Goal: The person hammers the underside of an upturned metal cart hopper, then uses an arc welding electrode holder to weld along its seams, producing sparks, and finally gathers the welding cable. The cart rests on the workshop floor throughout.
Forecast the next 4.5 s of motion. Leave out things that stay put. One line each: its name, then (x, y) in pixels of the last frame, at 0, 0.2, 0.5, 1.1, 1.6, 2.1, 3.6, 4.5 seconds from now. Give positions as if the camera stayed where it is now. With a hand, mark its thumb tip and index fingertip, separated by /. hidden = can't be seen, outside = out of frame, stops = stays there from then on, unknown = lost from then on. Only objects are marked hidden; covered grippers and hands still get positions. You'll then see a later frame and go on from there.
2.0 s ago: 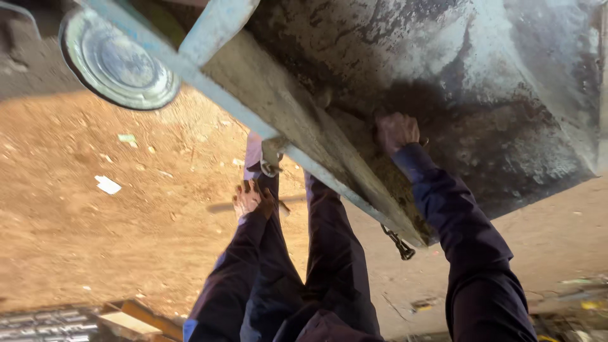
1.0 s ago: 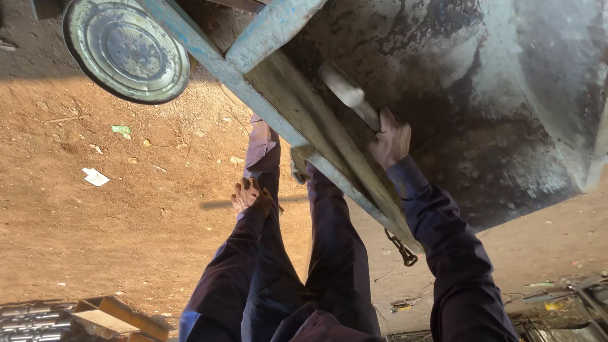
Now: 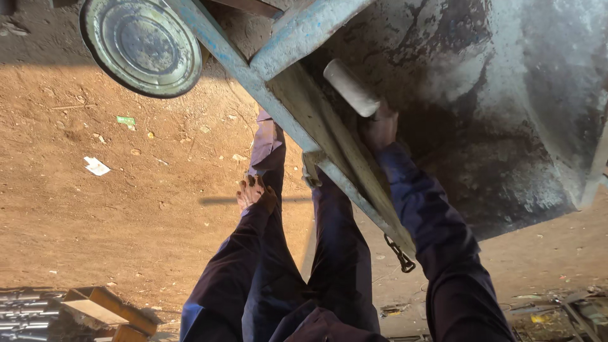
metal hammer: (361, 100) (343, 83) (349, 104) (362, 88) (335, 91) (340, 76) (337, 133) (364, 143)
left hand: (269, 187)/(256, 173) (268, 187)/(255, 172) (268, 182)/(254, 167) (272, 187)/(256, 172) (271, 192)/(253, 176) (261, 186)/(244, 168) (259, 195)/(240, 165) (247, 176)/(236, 158)
right hand: (365, 114)/(368, 97) (361, 105)/(365, 98) (366, 114)/(368, 106) (366, 112)/(371, 103) (337, 86)/(341, 83) (350, 107)/(354, 103) (363, 152)/(366, 146) (373, 174)/(379, 171)

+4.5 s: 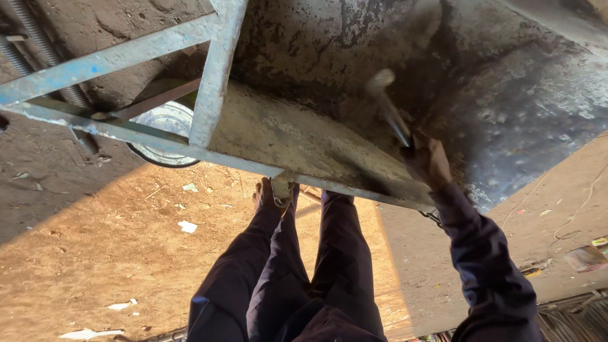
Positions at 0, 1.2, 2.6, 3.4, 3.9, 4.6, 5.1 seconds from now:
metal hammer: (393, 114) (338, 231) (408, 190) stops
left hand: (294, 193)/(279, 181) (279, 185)/(279, 169) (303, 222)/(311, 211) (411, 211)/(425, 202) (479, 179)/(490, 166) outside (489, 75)/(465, 76)
right hand: (404, 145)/(410, 139) (332, 249)/(328, 245) (316, 216)/(316, 210) (433, 212)/(428, 207) (482, 195)/(474, 191) outside outside

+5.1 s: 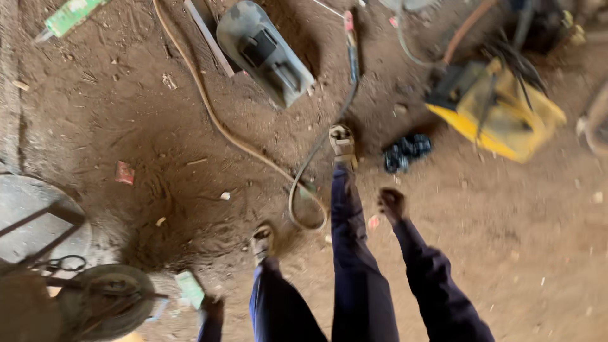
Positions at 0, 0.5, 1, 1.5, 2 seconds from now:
welding electrode holder with cable: (352, 48) (358, 66) (380, 72) (330, 131) (192, 297)
left hand: (228, 290)/(216, 286) outside outside (316, 280)/(312, 280) (322, 257)/(297, 241)
right hand: (375, 186)/(375, 181) (351, 64)/(358, 58) (371, 75)/(380, 55) (341, 132)/(334, 113) (202, 311)/(206, 258)

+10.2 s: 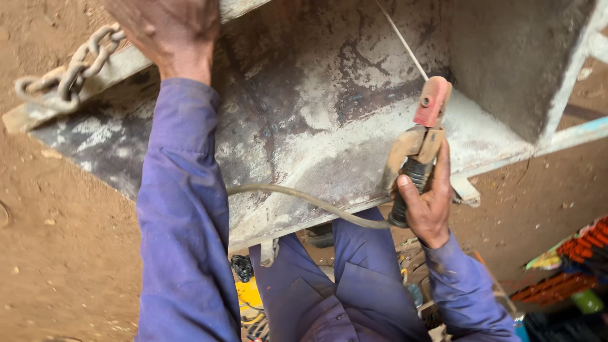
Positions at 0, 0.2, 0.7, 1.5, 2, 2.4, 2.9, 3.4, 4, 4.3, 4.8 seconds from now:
welding electrode holder with cable: (422, 150) (426, 171) (326, 235) (220, 236) (184, 260) (151, 251) (110, 236) (118, 208) (46, 160) outside outside
right hand: (401, 177)/(440, 136) (399, 202)/(444, 162) (300, 252)/(346, 231) (193, 276)/(242, 234) (151, 284)/(211, 259) (108, 275)/(176, 258) (68, 249)/(138, 239) (68, 223)/(140, 216) outside/(70, 175) outside/(16, 155) outside

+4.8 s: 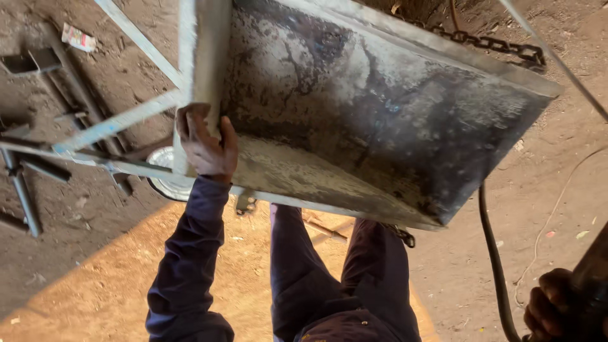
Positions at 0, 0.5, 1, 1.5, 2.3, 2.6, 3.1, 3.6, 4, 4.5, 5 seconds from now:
welding electrode holder with cable: (591, 271) (411, 214) (401, 175) (401, 153) (394, 146) (397, 145) (392, 152) (389, 157) (386, 166) (383, 168) (382, 165)
left hand: (221, 113)/(211, 110) (228, 51)/(181, 11) (201, 32)/(153, 8) (178, 37)/(143, 11) (163, 56)/(109, 22) (161, 62)/(103, 25) (147, 63)/(85, 25) (144, 68)/(82, 28) stops
right hand: (592, 291)/(549, 293) (404, 264)/(431, 202) (373, 222)/(419, 167) (378, 202)/(419, 146) (370, 192)/(412, 140) (371, 191)/(414, 139) (366, 196)/(409, 146) (362, 199)/(404, 150) (362, 209)/(402, 161) stops

